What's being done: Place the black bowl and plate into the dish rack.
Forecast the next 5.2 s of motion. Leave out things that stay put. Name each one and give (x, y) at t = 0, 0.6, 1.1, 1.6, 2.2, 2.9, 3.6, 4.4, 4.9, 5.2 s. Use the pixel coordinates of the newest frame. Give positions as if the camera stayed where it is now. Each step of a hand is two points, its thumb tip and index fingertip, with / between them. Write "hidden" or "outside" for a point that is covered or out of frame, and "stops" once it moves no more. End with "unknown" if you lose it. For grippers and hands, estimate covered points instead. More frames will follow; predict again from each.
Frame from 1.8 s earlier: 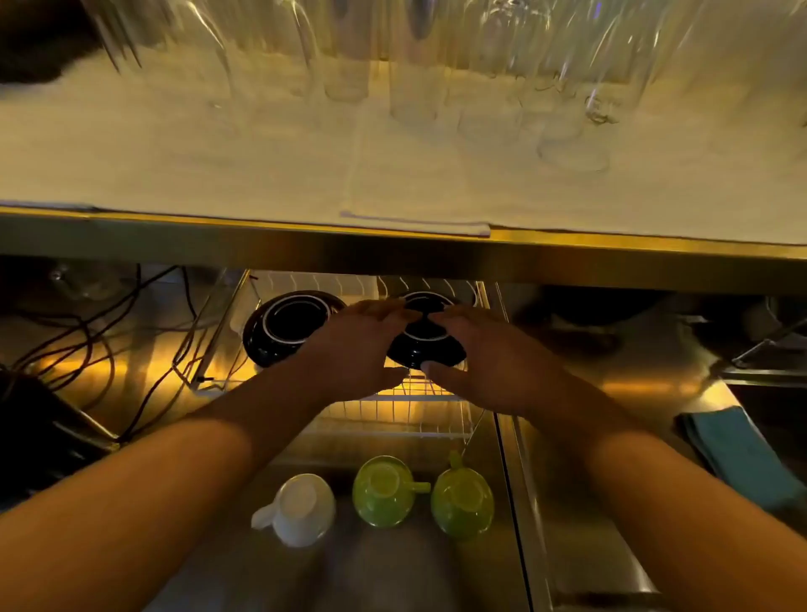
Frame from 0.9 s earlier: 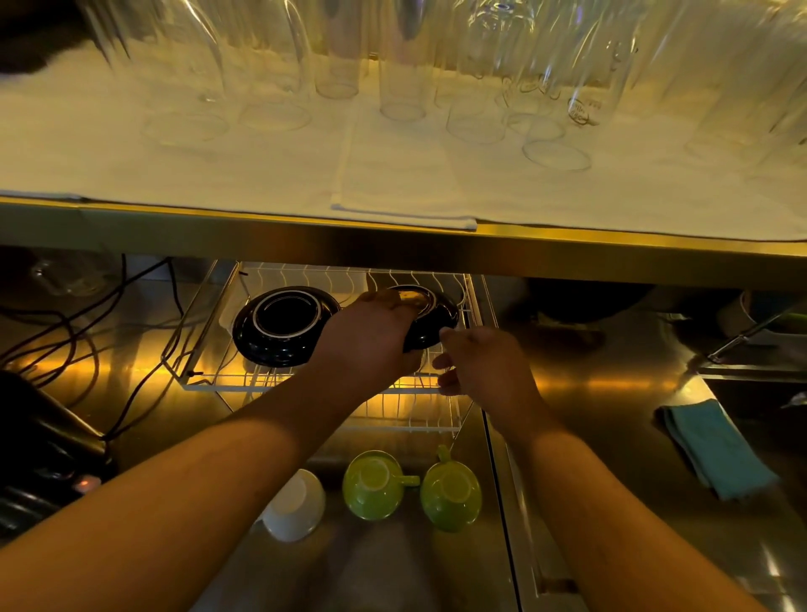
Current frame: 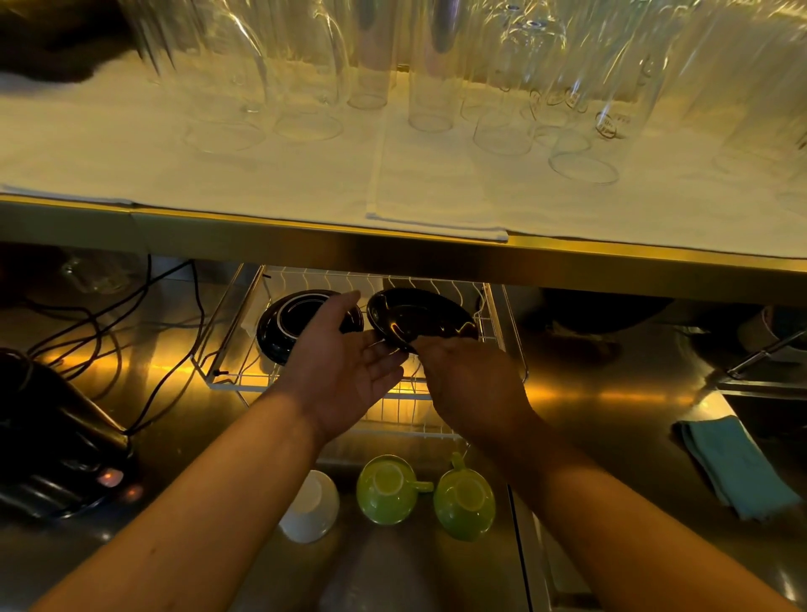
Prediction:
black saucer: (422, 318) (439, 318) stops
black saucer: (303, 324) (303, 324) (303, 324) (310, 323) (325, 313) (306, 297) (309, 311) (302, 315) (313, 312) (314, 312)
left hand: (359, 298)/(401, 332) (383, 290)/(416, 335) (389, 312)/(393, 331) (327, 361)/(323, 315) (337, 337)/(330, 295) (227, 284)/(287, 306) (228, 298)/(285, 332) (292, 333)/(285, 315) (353, 338)/(342, 306) (353, 338)/(341, 306)
right hand: (437, 375)/(420, 342) (453, 392)/(441, 349) (436, 364)/(425, 335) (358, 355)/(352, 343) (347, 313)/(348, 309) (333, 347)/(313, 324) (326, 360)/(313, 337) (372, 358)/(376, 311) (403, 350)/(404, 319) (401, 344)/(403, 316)

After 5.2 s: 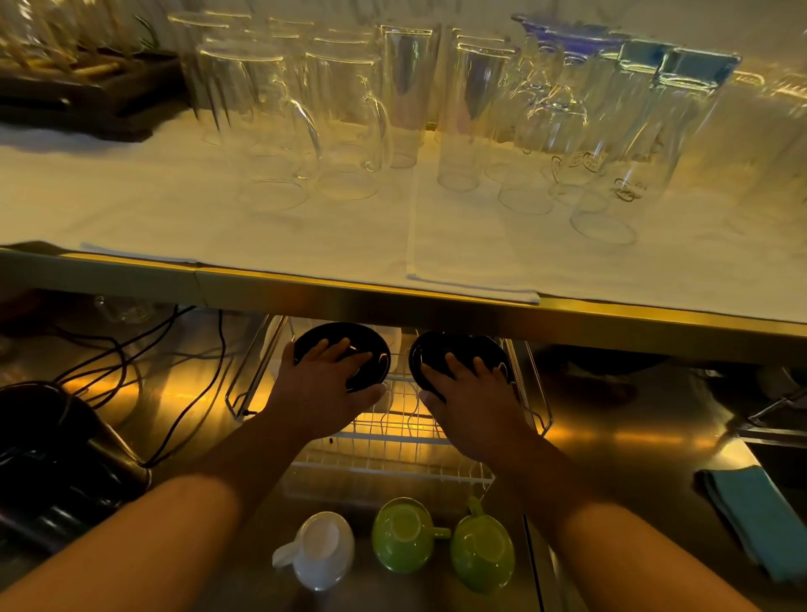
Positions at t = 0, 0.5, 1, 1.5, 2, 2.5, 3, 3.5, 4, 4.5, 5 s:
black saucer: (342, 355) (340, 357) (337, 356) (326, 355) (338, 358) (328, 360) (323, 353) (323, 351) (319, 350) (321, 350) (326, 352)
left hand: (379, 382)/(366, 348) (373, 390)/(366, 353) (370, 387)/(361, 351) (362, 386)/(355, 350) (372, 391)/(366, 353) (355, 396)/(358, 375) (351, 386)/(350, 359) (322, 400)/(353, 348) (327, 391)/(350, 346) (351, 377)/(353, 353) (357, 378)/(360, 353)
right hand: (426, 389)/(426, 359) (428, 394)/(426, 364) (431, 394)/(428, 363) (427, 394)/(425, 363) (425, 394)/(421, 363) (395, 396)/(392, 350) (421, 392)/(425, 356) (423, 395)/(420, 356) (423, 393)/(419, 354) (424, 393)/(422, 355) (427, 390)/(429, 355)

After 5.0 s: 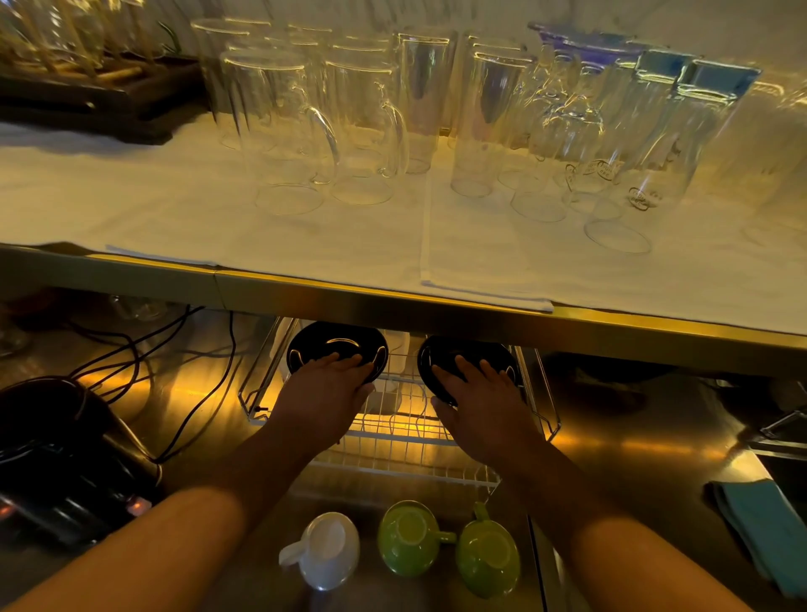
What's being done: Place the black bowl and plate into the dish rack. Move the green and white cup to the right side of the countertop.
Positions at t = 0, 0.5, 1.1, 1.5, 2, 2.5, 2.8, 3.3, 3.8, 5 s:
green cup: (487, 558) (487, 558) (487, 558) (487, 558) (487, 558) (484, 559) (482, 560) (492, 561) (478, 567) (489, 533)
left hand: (368, 380)/(370, 356) (369, 381)/(372, 358) (385, 380)/(386, 359) (387, 383)/(387, 358) (331, 527)/(332, 480) outside/(264, 553) outside/(265, 551) outside/(257, 541) stops
right hand: (437, 394)/(439, 360) (436, 395)/(438, 364) (430, 386)/(430, 357) (426, 391)/(426, 359) (439, 519)/(434, 474) (450, 536)/(447, 532) (477, 517)/(466, 509) (508, 540)/(493, 516) (505, 602)/outside (480, 559)/(485, 556)

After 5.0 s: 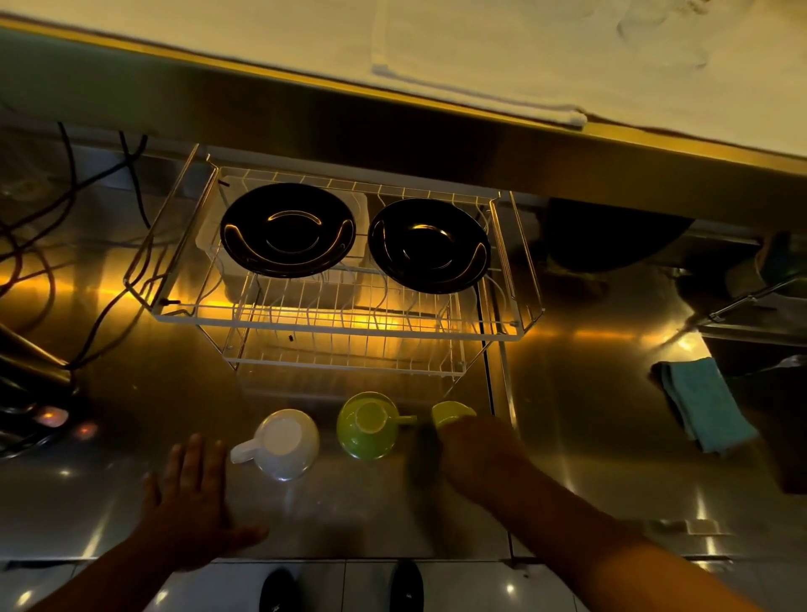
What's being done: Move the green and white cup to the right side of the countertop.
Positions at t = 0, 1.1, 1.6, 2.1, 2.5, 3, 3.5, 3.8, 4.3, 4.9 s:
green cup: (453, 420) (471, 437) stops
white cup: (285, 444) (285, 444) (285, 444) (285, 444) (285, 444) (285, 444) (285, 444) (285, 444) (255, 451) (288, 458)
left hand: (267, 523)/(205, 446) (267, 523)/(202, 444) (267, 526)/(206, 444) (268, 528)/(219, 461) (267, 520)/(206, 442) (268, 519)/(205, 440) (269, 524)/(211, 445) (266, 522)/(204, 442) stops
right hand: (443, 445)/(448, 441) (445, 474)/(451, 475) (397, 447)/(400, 434) (354, 467)/(351, 445) (368, 471)/(373, 475) (380, 439)/(384, 456) (381, 468)/(375, 473) (382, 472)/(385, 491) (243, 450)/(254, 422) (283, 411)/(285, 396)

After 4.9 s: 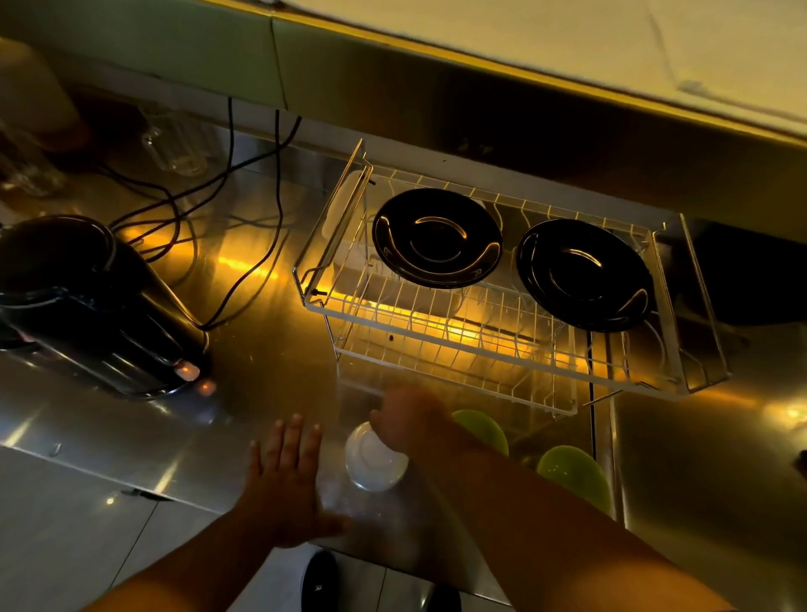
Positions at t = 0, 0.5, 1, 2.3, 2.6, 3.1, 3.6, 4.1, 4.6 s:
green cup: (574, 477) (574, 477) (574, 477) (574, 477) (574, 477) (574, 477) (576, 487) (574, 483) (656, 439)
white cup: (375, 457) (370, 454) (391, 433) (387, 418) (382, 426) stops
left hand: (356, 516)/(304, 424) (355, 518)/(304, 423) (356, 518)/(304, 424) (354, 518)/(306, 424) (354, 517)/(307, 424) (386, 488)/(319, 434) (397, 468)/(322, 433) (392, 465)/(323, 434) (389, 465)/(320, 434)
right hand: (384, 412)/(384, 396) (403, 426)/(408, 419) (368, 460)/(392, 458) (368, 463)/(364, 475) (367, 476)/(359, 491) (533, 525)/(542, 530) (569, 524)/(572, 537) (575, 527)/(565, 544) (662, 482)/(646, 475)

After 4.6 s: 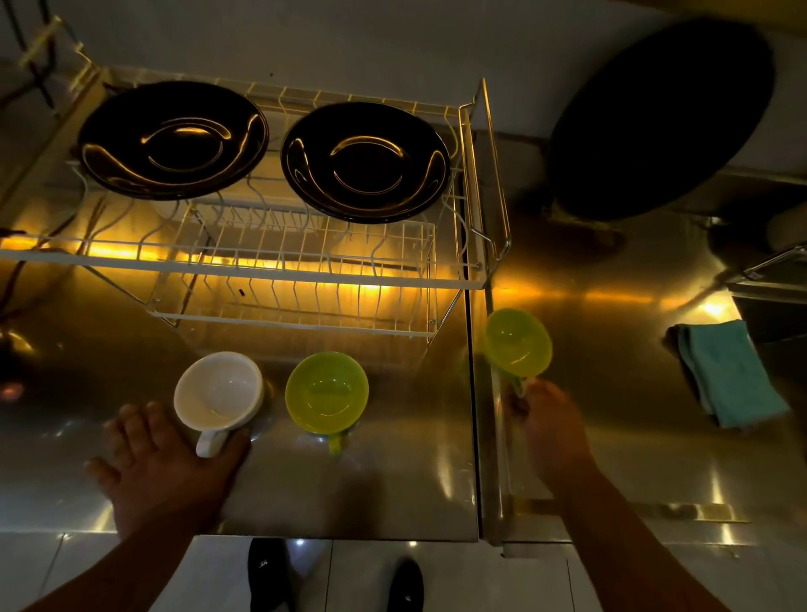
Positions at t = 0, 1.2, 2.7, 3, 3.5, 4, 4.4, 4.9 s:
green cup: (517, 342) (518, 295) stops
green cup: (327, 392) (327, 392) (420, 404) (558, 381) (578, 313) (578, 311) (565, 309) (565, 309)
left hand: (240, 430)/(154, 415) (242, 427)/(151, 409) (240, 427)/(154, 411) (241, 427)/(155, 411) (239, 427)/(153, 411) (241, 426)/(155, 410) (238, 428)/(153, 414) (200, 436)/(148, 413)
right hand: (525, 383)/(511, 379) (529, 325)/(520, 334) (447, 449)/(436, 463) (574, 424)/(555, 429) (583, 350)/(571, 351) (583, 351)/(572, 353) (359, 450)/(361, 456) (186, 436)/(218, 436)

